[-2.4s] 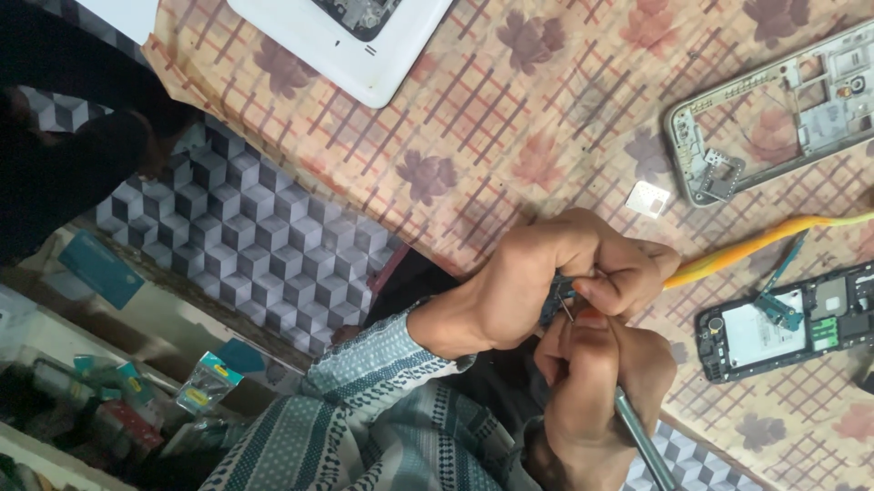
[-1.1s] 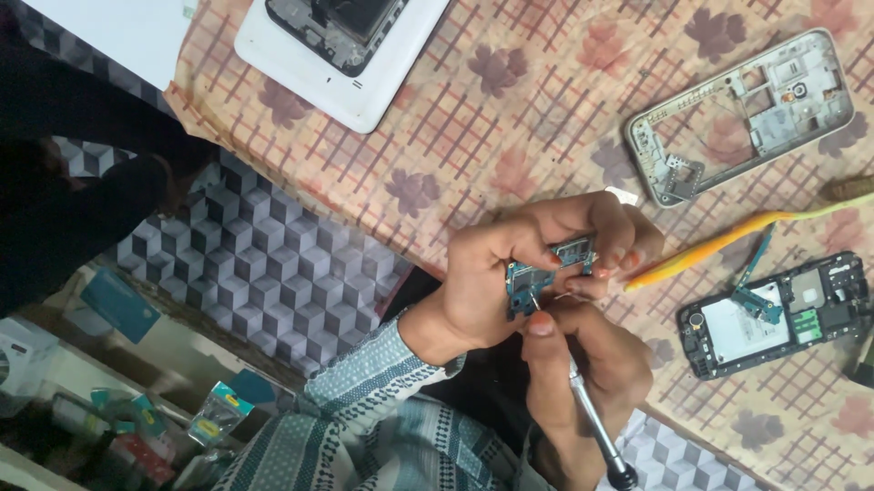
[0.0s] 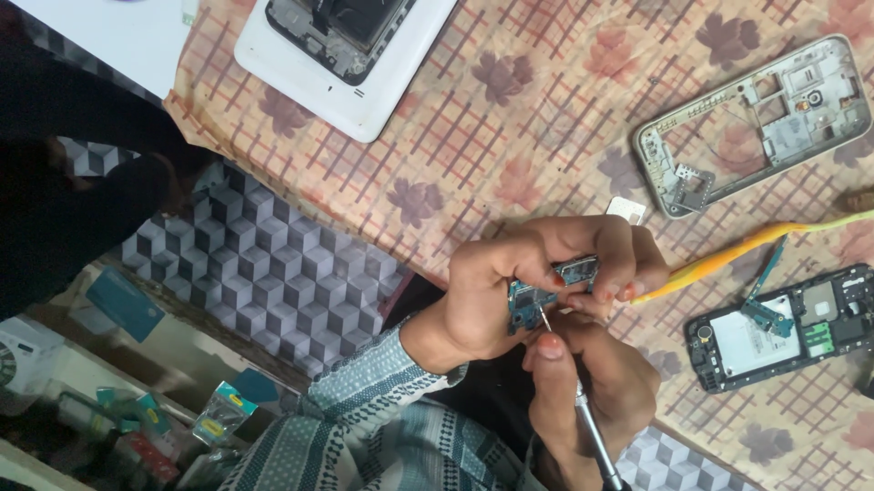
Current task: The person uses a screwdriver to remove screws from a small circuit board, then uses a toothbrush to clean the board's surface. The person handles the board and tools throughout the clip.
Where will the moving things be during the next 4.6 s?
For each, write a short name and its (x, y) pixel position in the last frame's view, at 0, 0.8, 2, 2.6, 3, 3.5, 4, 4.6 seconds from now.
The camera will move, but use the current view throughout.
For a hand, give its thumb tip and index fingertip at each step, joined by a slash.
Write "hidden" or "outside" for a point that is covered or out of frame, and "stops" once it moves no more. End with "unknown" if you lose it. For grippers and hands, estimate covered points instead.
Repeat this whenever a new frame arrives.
small teal circuit board: (546, 291) (554, 294) (577, 270) (590, 279) (597, 285) (555, 279) (541, 262) (535, 253)
silver precision screwdriver: (583, 405) (595, 408) hidden (630, 414) (648, 409) (614, 401) (586, 377) (580, 358)
left hand: (542, 265)/(591, 297) (551, 280)/(591, 311) (567, 285)/(612, 310) (562, 304)/(595, 325) (667, 275)/(730, 264) (574, 229)/(654, 255) (532, 176)/(591, 224) (539, 164)/(588, 228)
right hand: (547, 329)/(540, 341) (563, 335)/(547, 350) (604, 344)/(575, 353) (609, 347)/(578, 343) (608, 352)/(587, 353) (587, 359)/(568, 357) (542, 314)/(577, 310) (540, 322)/(558, 302)

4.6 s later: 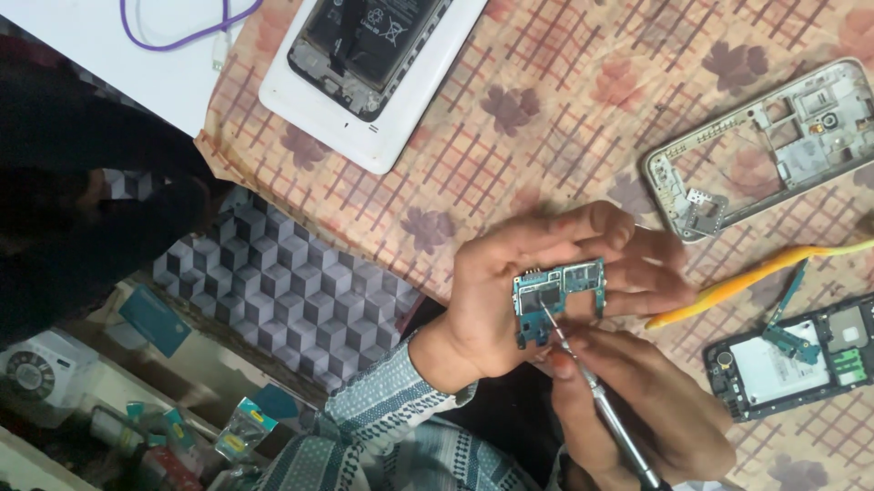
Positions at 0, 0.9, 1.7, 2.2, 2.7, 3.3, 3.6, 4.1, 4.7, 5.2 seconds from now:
small teal circuit board: (554, 295) (544, 306) (543, 313) (544, 318) (548, 314) (554, 332) (552, 319) (550, 329) stops
silver precision screwdriver: (602, 402) (577, 409) (577, 411) (580, 412) (571, 415) (597, 432) (619, 411) (606, 417) (602, 428) (608, 436)
left hand: (557, 207)/(607, 270) (573, 228)/(553, 296) (567, 242)/(540, 293) (565, 249)/(541, 290) (604, 283)/(569, 304) (591, 254)/(563, 306) (572, 251)/(544, 295) (576, 267)/(547, 314) (597, 289)/(552, 313) (581, 259)/(545, 313)
right hand: (561, 364)/(579, 344) (550, 359)/(571, 345) (541, 356)/(568, 345) (545, 356)/(571, 353) (535, 352)/(564, 345) (558, 394)/(573, 374) (590, 336)/(589, 279) (585, 389)/(612, 386) (587, 368)/(581, 353) (570, 377)/(571, 390)

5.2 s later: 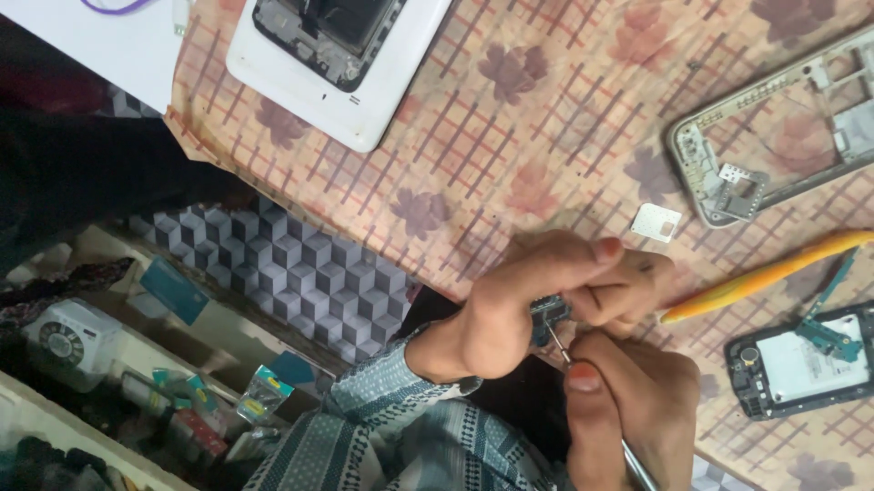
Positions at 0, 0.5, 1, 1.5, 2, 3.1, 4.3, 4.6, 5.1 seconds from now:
small teal circuit board: (549, 316) (564, 312) (572, 307) (593, 298) (559, 312) (568, 315) (559, 315) (565, 308) (570, 299)
silver precision screwdriver: (617, 431) (636, 436) (632, 435) (601, 452) (608, 449) (618, 447) (569, 435) (561, 428) (551, 426)
left hand: (594, 238)/(551, 297) (599, 217)/(565, 290) (626, 282)/(676, 271) (578, 311)/(620, 280) (540, 290)/(581, 259) (546, 294)/(582, 270) (549, 296)/(574, 282) (562, 293)/(578, 300) (558, 312)/(558, 291)
right hand: (578, 367)/(578, 379) (587, 365)/(591, 379) (598, 363)/(585, 373) (583, 350)/(569, 347) (574, 349)/(560, 340) (574, 354)/(572, 347) (546, 346)/(558, 353) (550, 338)/(558, 327) (548, 327)/(565, 296)

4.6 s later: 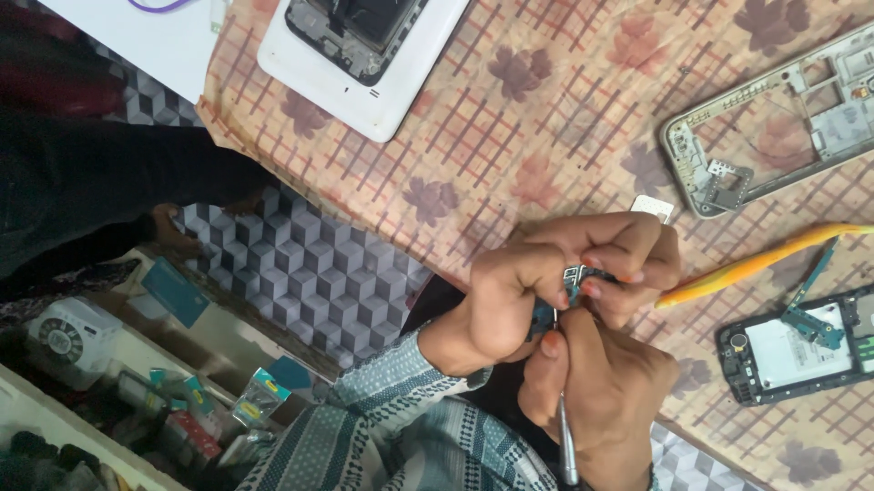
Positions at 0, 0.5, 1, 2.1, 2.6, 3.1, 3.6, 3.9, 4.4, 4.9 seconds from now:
small teal circuit board: (565, 289) (570, 282) (563, 292) (570, 322) (597, 266) (563, 228) (616, 282) (660, 334) (660, 338) (668, 359)
silver precision screwdriver: (563, 405) (552, 400) (706, 418) outside outside outside stops
small square metal shield cover: (651, 209) (651, 209) (651, 209) (651, 209) (651, 209) (685, 235) (723, 264) (673, 291) (642, 298) (675, 352)
left hand: (562, 273)/(577, 284) (558, 293)/(559, 276) (545, 261)/(570, 263) (556, 302)/(626, 175) (603, 246)/(580, 122) (499, 176)/(567, 154) (586, 261)/(683, 202) (640, 372)/(730, 267) (645, 369)/(725, 281) (648, 361)/(683, 304)
right hand: (552, 327)/(560, 318) (550, 316)/(566, 287) (746, 429)/(689, 450) outside/(860, 441) outside (659, 278)/(661, 238) (742, 323)/(780, 290) (719, 338)/(743, 321) (692, 347)/(717, 328) (692, 380)/(718, 370)

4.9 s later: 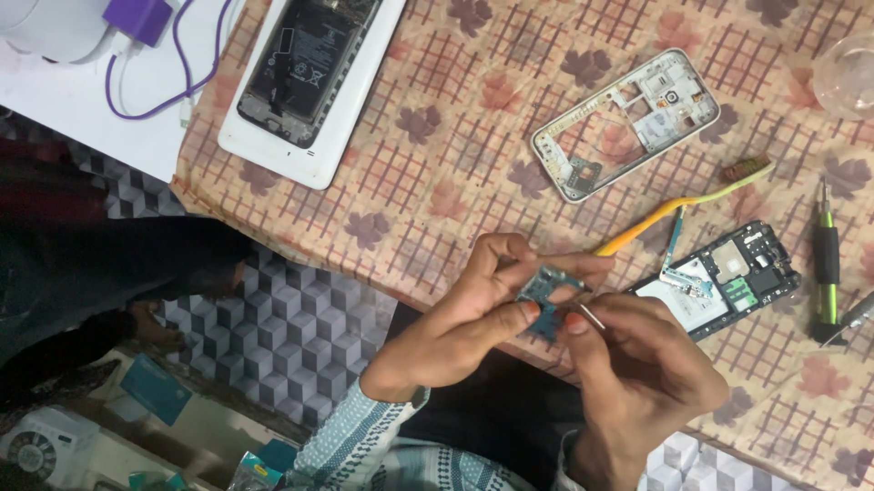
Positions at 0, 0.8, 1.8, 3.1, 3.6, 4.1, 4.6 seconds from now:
small teal circuit board: (548, 296) (569, 295) (578, 320) (567, 327) (576, 319) (570, 319) (491, 287)
small square metal shield cover: (591, 316) (573, 293) (597, 292) (595, 305) (591, 303) (594, 285) (488, 234)
left hand: (537, 302)/(547, 252) (553, 304)/(590, 257) (554, 306)/(568, 282) (561, 314)/(558, 286) (556, 310)/(541, 248) (551, 312)/(565, 285) (449, 261)/(469, 256)
right hand: (580, 317)/(594, 304) (571, 310)/(579, 292) (597, 307)/(611, 289) (601, 316)/(612, 300) (613, 298)/(605, 285) (586, 310)/(628, 311) (591, 332)/(599, 328)

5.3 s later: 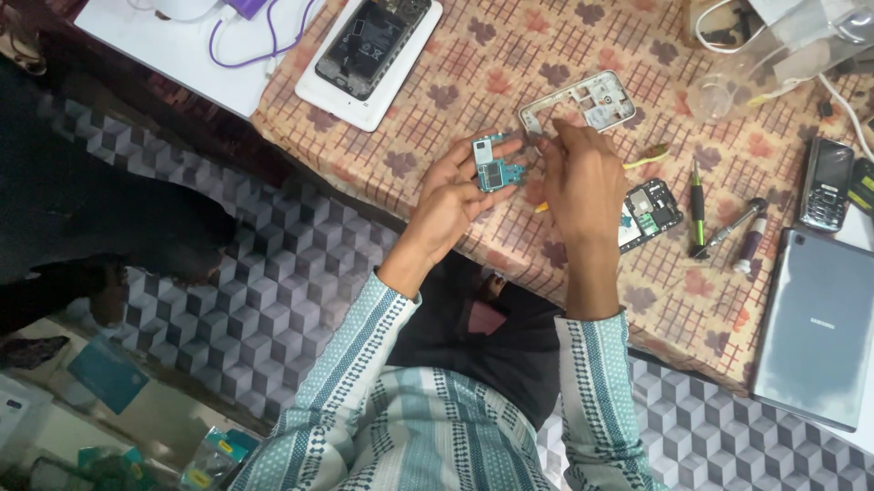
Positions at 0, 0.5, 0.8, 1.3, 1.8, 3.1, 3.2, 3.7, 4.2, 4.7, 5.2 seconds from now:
small teal circuit board: (496, 165) (498, 156) (494, 145) (540, 132) (539, 162) (540, 187) (542, 187) (541, 182) (541, 195) (551, 173) (579, 168)
small square metal shield cover: (483, 150) (486, 144) (482, 134) (528, 120) (525, 158) (528, 187) (530, 187) (531, 180) (533, 189) (539, 160) (571, 154)
perforated metal shield frame: (537, 139) (539, 147) (540, 151) (563, 219) (560, 254) (528, 269) (531, 268) (535, 255) (534, 248) (537, 226) (564, 217)
left hand: (481, 189)/(498, 133) (484, 173)/(503, 127) (484, 166)/(494, 113) (522, 177)/(541, 91) (529, 210)/(540, 121) (532, 201)/(545, 171) (532, 200)/(545, 170) (523, 184)/(541, 162) (523, 189)/(539, 164) (535, 164)/(548, 131) (565, 168)/(584, 124)
right hand: (549, 144)/(556, 122) (549, 139)/(558, 116) (555, 132)/(555, 119) (573, 191)/(585, 170) (575, 210)/(585, 201) (541, 244)/(561, 234) (542, 237)/(561, 233) (527, 229)/(547, 215) (533, 224)/(546, 210) (573, 202)/(595, 192) (586, 196)/(601, 181)

